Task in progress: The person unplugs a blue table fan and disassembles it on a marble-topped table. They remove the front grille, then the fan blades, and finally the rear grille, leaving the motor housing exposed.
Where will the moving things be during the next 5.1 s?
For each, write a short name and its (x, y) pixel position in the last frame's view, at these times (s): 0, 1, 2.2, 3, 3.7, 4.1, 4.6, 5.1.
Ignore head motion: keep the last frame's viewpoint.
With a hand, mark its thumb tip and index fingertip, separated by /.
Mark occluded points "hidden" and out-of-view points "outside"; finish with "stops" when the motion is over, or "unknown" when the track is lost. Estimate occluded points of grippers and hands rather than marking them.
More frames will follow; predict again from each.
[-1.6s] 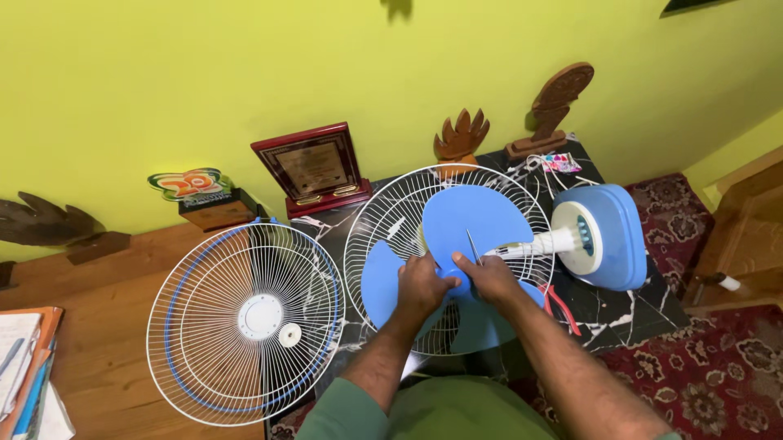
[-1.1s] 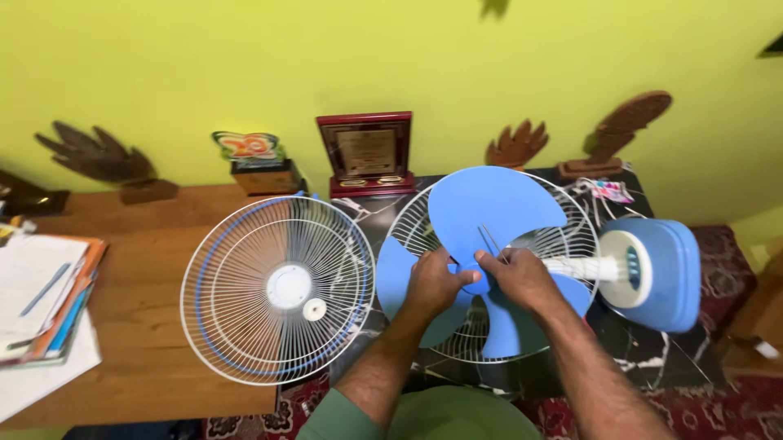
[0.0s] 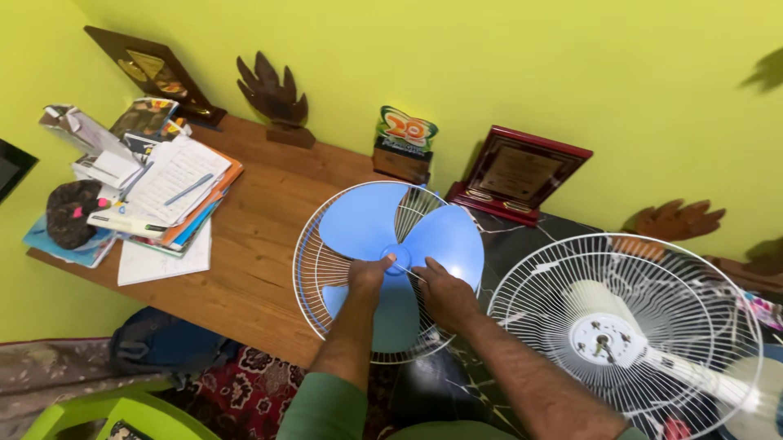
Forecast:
red-handled pliers: (675, 429) (675, 429) (675, 429) (675, 429) (675, 429) outside outside (692, 431)
thin screwdriver: (414, 274) (436, 274) (679, 398) hidden hidden hidden hidden hidden
left hand: (394, 256)/(384, 259) (387, 270)/(354, 264) (689, 366)/(686, 362) outside/(717, 439) (715, 426)/(706, 434) (688, 395)/(681, 403) (640, 368)/(643, 387) (634, 355)/(641, 381)
right hand: (422, 282)/(417, 267) (443, 289)/(437, 276) (672, 390)/(666, 380) (684, 439)/(692, 435) (691, 424)/(689, 401) (649, 435)/(665, 409) outside (697, 435)/(671, 396)

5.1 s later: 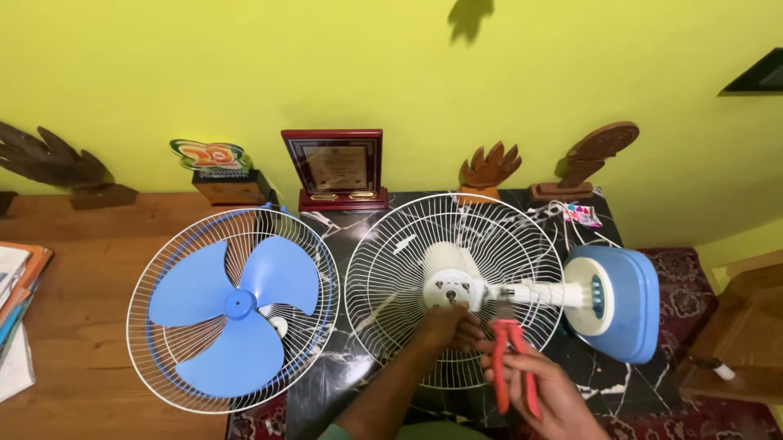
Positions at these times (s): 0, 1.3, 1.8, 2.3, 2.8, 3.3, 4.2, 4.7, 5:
red-handled pliers: (510, 351) (483, 333) (479, 322) (479, 323) (492, 331) (527, 348) (560, 344) (564, 376) (548, 354)
left hand: (464, 300)/(477, 320) (453, 290)/(452, 277) (455, 292)/(454, 280) (454, 293)/(454, 280) (462, 294)/(463, 282) (470, 292)/(474, 284) (475, 282)/(461, 278) (468, 287)/(464, 281) (473, 281)/(460, 287)
right hand: (508, 355)/(493, 326) (495, 345)/(463, 337) (492, 334)/(474, 327) (491, 327)/(474, 321) (508, 359)/(519, 377) (532, 384)/(520, 373) (555, 366)/(547, 346) (559, 398)/(552, 365) (542, 373)/(550, 361)

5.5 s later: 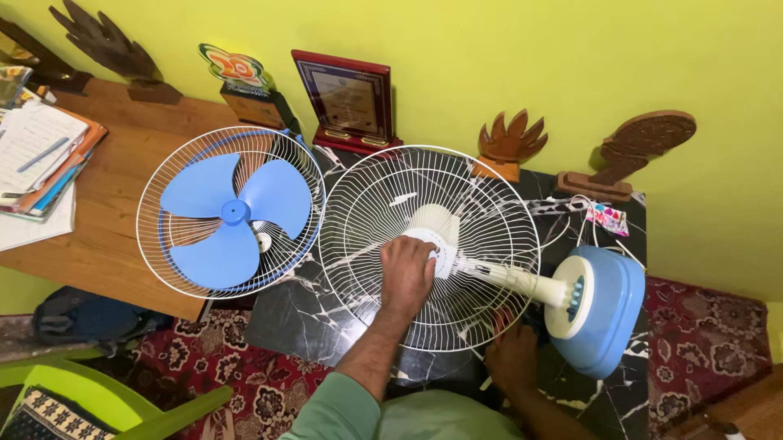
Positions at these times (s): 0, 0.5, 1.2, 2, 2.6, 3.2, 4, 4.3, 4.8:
red-handled pliers: (503, 326) (496, 335) (456, 350) stops
left hand: (435, 261)/(433, 245) (444, 264)/(437, 252) (427, 270)/(429, 257) (425, 265)/(429, 251) (424, 266)/(430, 251) (424, 266)/(429, 251) (419, 274)/(428, 252) stops
right hand: (493, 346)/(508, 324) (492, 351)/(500, 350) (447, 281)/(442, 246) (444, 284)/(438, 247) (447, 285)/(442, 240) (444, 286)/(438, 247) (441, 285)/(445, 246) (440, 288)/(435, 252) (441, 287)/(443, 249)

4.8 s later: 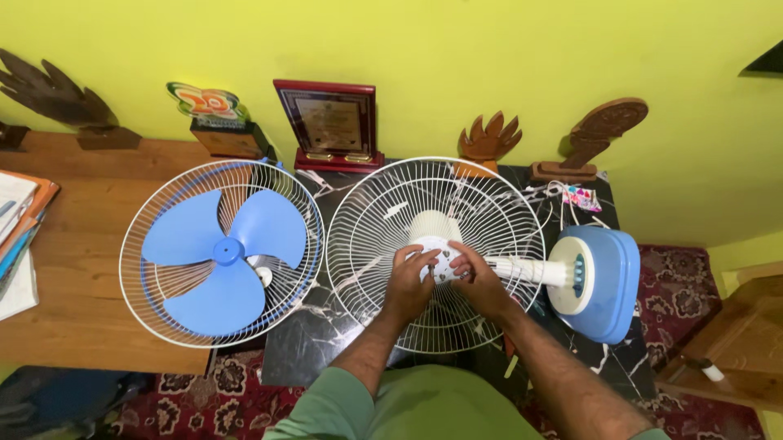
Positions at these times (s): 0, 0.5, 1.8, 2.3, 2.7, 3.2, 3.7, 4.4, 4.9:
left hand: (430, 275)/(439, 250) (431, 278)/(441, 253) (431, 280)/(442, 255) (427, 278)/(439, 255) (429, 281)/(440, 265) (440, 277)/(437, 256) (441, 275)/(443, 256) (451, 271)/(445, 263) (454, 265)/(445, 265)
right hand: (455, 288)/(451, 251) (456, 285)/(457, 254) (452, 288)/(452, 261) (447, 285)/(449, 260) (447, 287)/(440, 257) (446, 285)/(442, 254) (452, 287)/(446, 256) (453, 281)/(442, 255) (460, 272)/(457, 248)

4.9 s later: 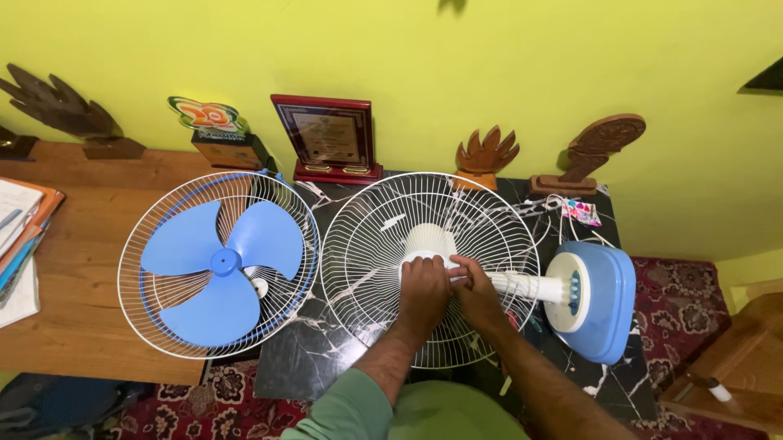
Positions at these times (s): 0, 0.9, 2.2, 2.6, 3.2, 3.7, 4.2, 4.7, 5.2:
left hand: (447, 276)/(438, 276) (447, 268)/(435, 273) (437, 286)/(443, 280) (424, 281)/(426, 270) (438, 272)/(439, 274) (433, 270)/(436, 261) (436, 266)/(436, 267) (437, 272)/(437, 271) (479, 326)/(487, 309)
right hand: (454, 284)/(451, 259) (450, 284)/(445, 276) (443, 264)/(445, 283) (444, 263)/(439, 281) (440, 268)/(450, 269) (443, 264)/(439, 271) (443, 268)/(446, 269) (440, 270)/(439, 269) (488, 304)/(486, 301)

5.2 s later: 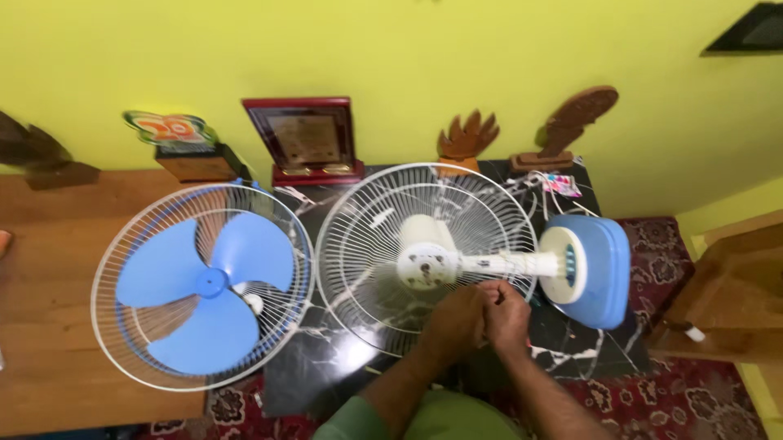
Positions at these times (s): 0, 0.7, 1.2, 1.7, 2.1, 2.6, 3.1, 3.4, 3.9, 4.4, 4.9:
left hand: (482, 313)/(486, 295) (501, 325)/(500, 319) (483, 318)/(483, 317) (444, 269)/(435, 256) (428, 275)/(420, 260) (413, 277)/(415, 272) (408, 284)/(412, 276) (408, 288)/(412, 277) (406, 291)/(412, 278) (405, 290)/(412, 276) (398, 301)/(398, 278)
right hand: (483, 288)/(481, 285) (512, 318)/(511, 314) (509, 318)/(508, 315) (493, 305)/(494, 301) (449, 270)/(439, 270) (436, 276)/(434, 284) (425, 292)/(437, 292) (433, 289)/(438, 290) (428, 297)/(427, 289) (424, 301)/(426, 284) (416, 306)/(429, 280)

